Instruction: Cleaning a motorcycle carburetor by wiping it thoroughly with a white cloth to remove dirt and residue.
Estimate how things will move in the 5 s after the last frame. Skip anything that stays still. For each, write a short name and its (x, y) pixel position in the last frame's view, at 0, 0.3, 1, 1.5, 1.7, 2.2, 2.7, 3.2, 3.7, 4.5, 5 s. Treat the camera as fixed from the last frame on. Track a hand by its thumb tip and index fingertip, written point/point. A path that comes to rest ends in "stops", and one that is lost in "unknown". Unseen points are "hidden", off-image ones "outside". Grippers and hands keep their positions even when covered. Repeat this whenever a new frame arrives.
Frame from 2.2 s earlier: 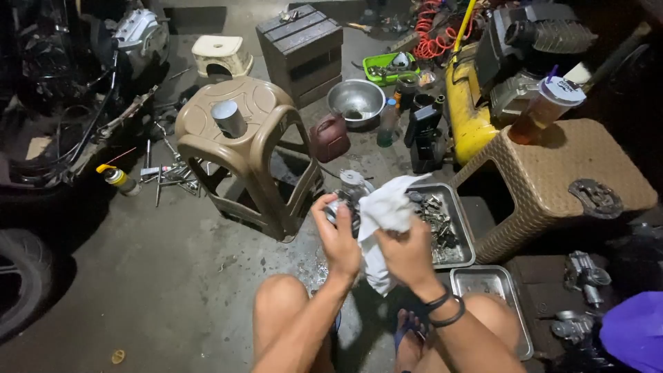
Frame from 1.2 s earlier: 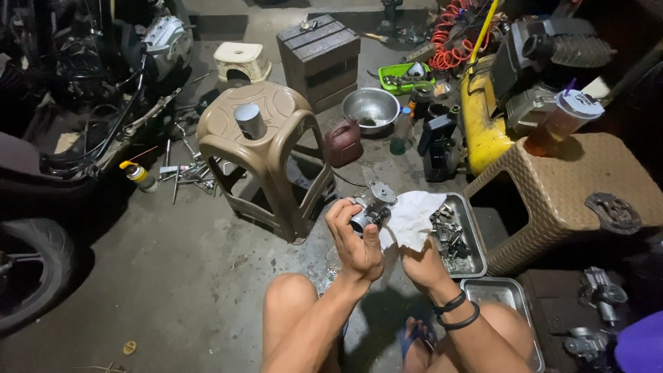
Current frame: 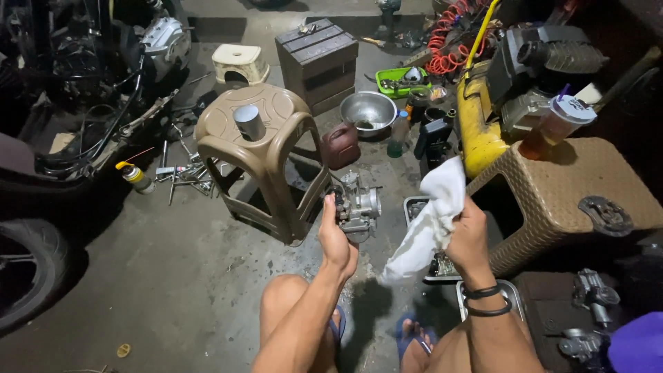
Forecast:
silver metal carburetor: (355, 206) (356, 206) (359, 204) (375, 204) (374, 205) (358, 206) (378, 217) (378, 218) (376, 217) (381, 217) (370, 211)
white cloth: (430, 218) (418, 216) (382, 205) (393, 210) (393, 210) (407, 217) (398, 210) (402, 216) (396, 218) (412, 209) (406, 210)
left hand: (323, 201)/(327, 196) (331, 199)/(339, 191) (355, 217)/(342, 205) (379, 223)/(359, 206) (376, 225)/(357, 208) (332, 202)/(340, 196) (359, 206)/(366, 206) (357, 210)/(366, 208) (360, 208)/(369, 209) (364, 206)/(373, 207) (341, 202)/(358, 200)
right hand: (434, 214)/(436, 198) (454, 202)/(433, 212) (370, 226)/(371, 230) (384, 222)/(378, 217) (380, 220)/(374, 217) (446, 193)/(431, 194) (391, 218)/(394, 211) (398, 218)/(401, 210) (389, 234)/(395, 216) (410, 205)/(411, 200) (413, 216)/(407, 210)

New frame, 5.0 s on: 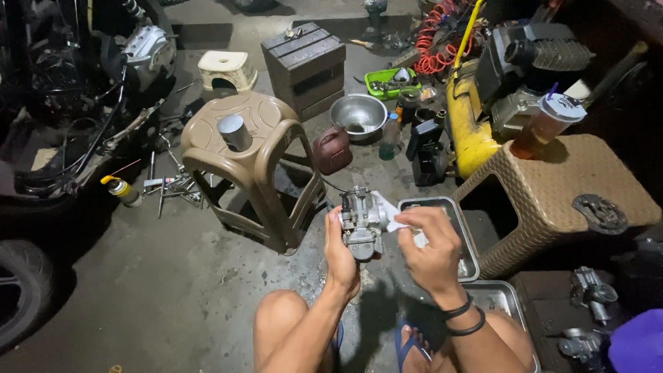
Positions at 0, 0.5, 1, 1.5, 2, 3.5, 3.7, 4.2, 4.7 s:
silver metal carburetor: (360, 221) (358, 218) (356, 216) (355, 214) (355, 213) (352, 223) (347, 223) (352, 230) (344, 222)
white cloth: (397, 220) (391, 229) (391, 232) (389, 233) (389, 232) (389, 223) (386, 227) (382, 224) (381, 211)
left hand: (331, 213)/(348, 210) (345, 220)/(342, 208) (358, 223)/(344, 212) (358, 221)/(344, 211) (356, 219)/(343, 209) (323, 209)/(344, 205) (320, 208)/(340, 204) (328, 220)/(345, 212) (323, 219)/(331, 207)
right hand: (405, 225)/(398, 220) (379, 227)/(385, 215) (375, 232)/(394, 221) (372, 234)/(388, 226) (375, 229)/(384, 223) (385, 232)/(380, 229) (388, 228)/(384, 228) (379, 239)/(377, 240) (360, 247)/(358, 233)

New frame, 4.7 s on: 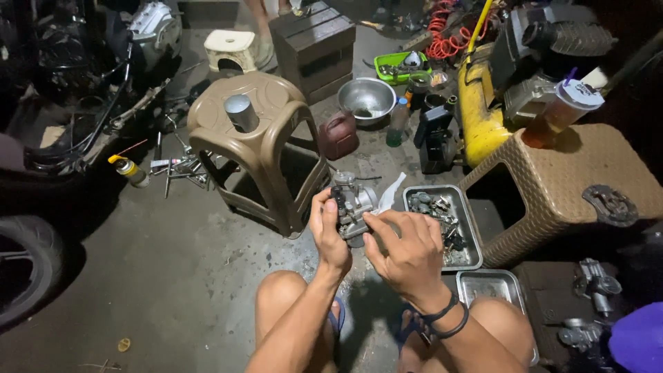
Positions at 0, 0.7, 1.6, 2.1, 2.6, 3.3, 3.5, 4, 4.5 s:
silver metal carburetor: (351, 206) (343, 209) (352, 209) (357, 210) (359, 209) (356, 206) (364, 207) (363, 217) (364, 216)
white cloth: (390, 196) (368, 223) (387, 223) (391, 229) (389, 233) (379, 224) (385, 224) (384, 233) (384, 236)
left hand: (330, 202)/(339, 191) (328, 205)/(328, 195) (355, 211)/(339, 197) (364, 214)/(345, 199) (368, 211)/(349, 196) (346, 194)/(343, 192) (356, 192)/(354, 192) (363, 197)/(358, 198) (356, 193)/(359, 205)
right hand: (368, 231)/(365, 217) (364, 224)/(362, 220) (377, 222)/(381, 217) (376, 227)/(380, 224) (380, 225)/(380, 219) (375, 228)/(369, 211) (382, 230)/(375, 212) (380, 230)/(376, 221) (381, 218)/(378, 211)

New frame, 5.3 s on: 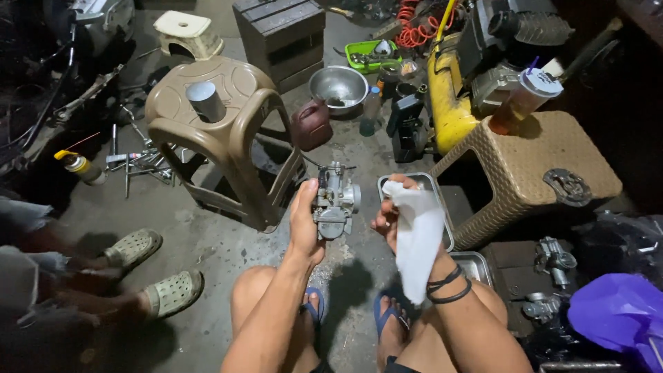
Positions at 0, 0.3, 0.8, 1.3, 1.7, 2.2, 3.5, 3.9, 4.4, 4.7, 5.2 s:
silver metal carburetor: (335, 201) (327, 198) (325, 199) (328, 198) (336, 202) (331, 202) (345, 218) (345, 219) (336, 208) (336, 201) (345, 202)
white cloth: (416, 234) (395, 211) (371, 218) (355, 221) (363, 233) (359, 243) (381, 260) (378, 266) (399, 254) (382, 239) (377, 243)
left hand: (315, 181)/(322, 194) (302, 179)/(322, 178) (296, 183)/(312, 176) (305, 191)/(313, 180) (310, 193)/(322, 184) (318, 197)/(316, 185) (314, 222)/(330, 198) (310, 210)/(329, 190) (307, 200)/(322, 184) (314, 193)/(320, 179) (341, 201)/(334, 183)
right hand: (413, 196)/(396, 181) (409, 189)/(407, 181) (364, 219)/(373, 210) (347, 222)/(346, 211) (362, 212)/(363, 208) (360, 213)/(352, 210) (370, 228)/(387, 221) (364, 238)/(377, 227) (398, 219)/(393, 208) (380, 214)/(384, 197) (370, 217)/(373, 209)

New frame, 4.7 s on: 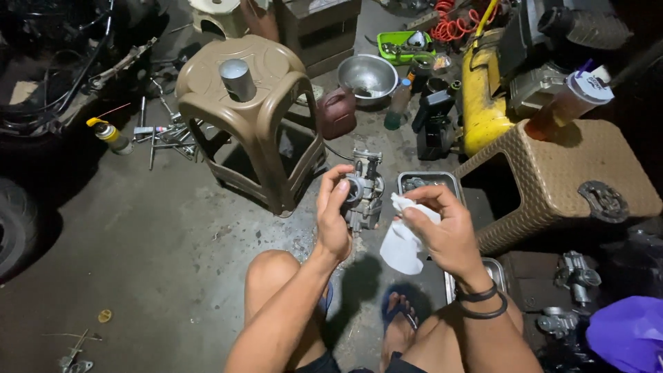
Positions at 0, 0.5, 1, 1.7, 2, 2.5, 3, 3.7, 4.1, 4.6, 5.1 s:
silver metal carburetor: (363, 192) (372, 194) (356, 190) (340, 192) (320, 185) (321, 190) (340, 179) (328, 172) (318, 176) (303, 174) (325, 183)
white cloth: (406, 234) (401, 238) (375, 200) (450, 208) (394, 212) (399, 207) (396, 205) (360, 204) (363, 212) (336, 270) (375, 202)
left hand: (342, 181)/(347, 168) (369, 192)/(362, 173) (356, 190)/(340, 171) (348, 199)/(322, 184) (314, 196)/(297, 171) (313, 211)/(300, 175) (315, 176)/(322, 160) (301, 173)/(304, 153) (296, 174)/(311, 157) (282, 172)/(287, 172) (295, 175)/(335, 158)
right hand: (407, 209)/(412, 192) (397, 211)/(400, 203) (378, 210)/(369, 202) (382, 196)/(380, 197) (403, 185)/(396, 177) (407, 183)/(403, 176) (401, 182)/(406, 164) (364, 233)/(353, 228) (368, 204)/(365, 180) (338, 235)/(327, 219) (407, 172)/(386, 152)

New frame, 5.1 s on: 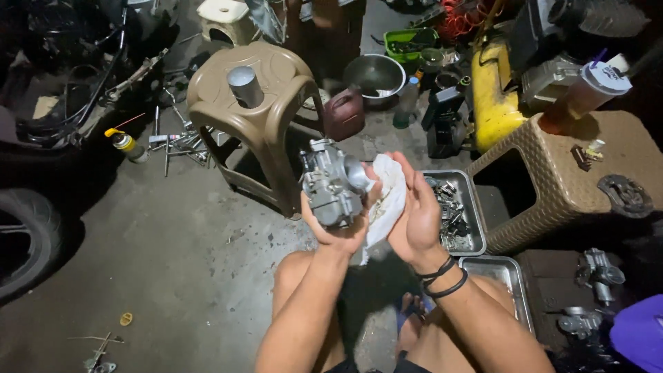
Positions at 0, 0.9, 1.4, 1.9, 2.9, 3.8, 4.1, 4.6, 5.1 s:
silver metal carburetor: (334, 184) (398, 186) (381, 190) (415, 194) (375, 189) (404, 189) (402, 177) (411, 176) (405, 177)
white cloth: (384, 202) (437, 162) (434, 178) (512, 167) (427, 189) (441, 214) (465, 178) (447, 193) (441, 189)
left hand: (304, 178)/(343, 159) (383, 171)/(395, 160) (358, 179)/(379, 167) (401, 177)/(425, 174) (354, 169)/(394, 168) (394, 173)/(399, 172) (414, 194)/(395, 164) (432, 188)/(405, 163) (423, 189)/(396, 161)
right hand: (416, 172)/(395, 152) (449, 164)/(423, 149) (452, 164)/(446, 149) (534, 148)/(530, 134) (433, 209)/(439, 198) (423, 214)/(427, 214) (473, 184)/(464, 175) (437, 189)/(437, 179) (429, 189)/(420, 174)

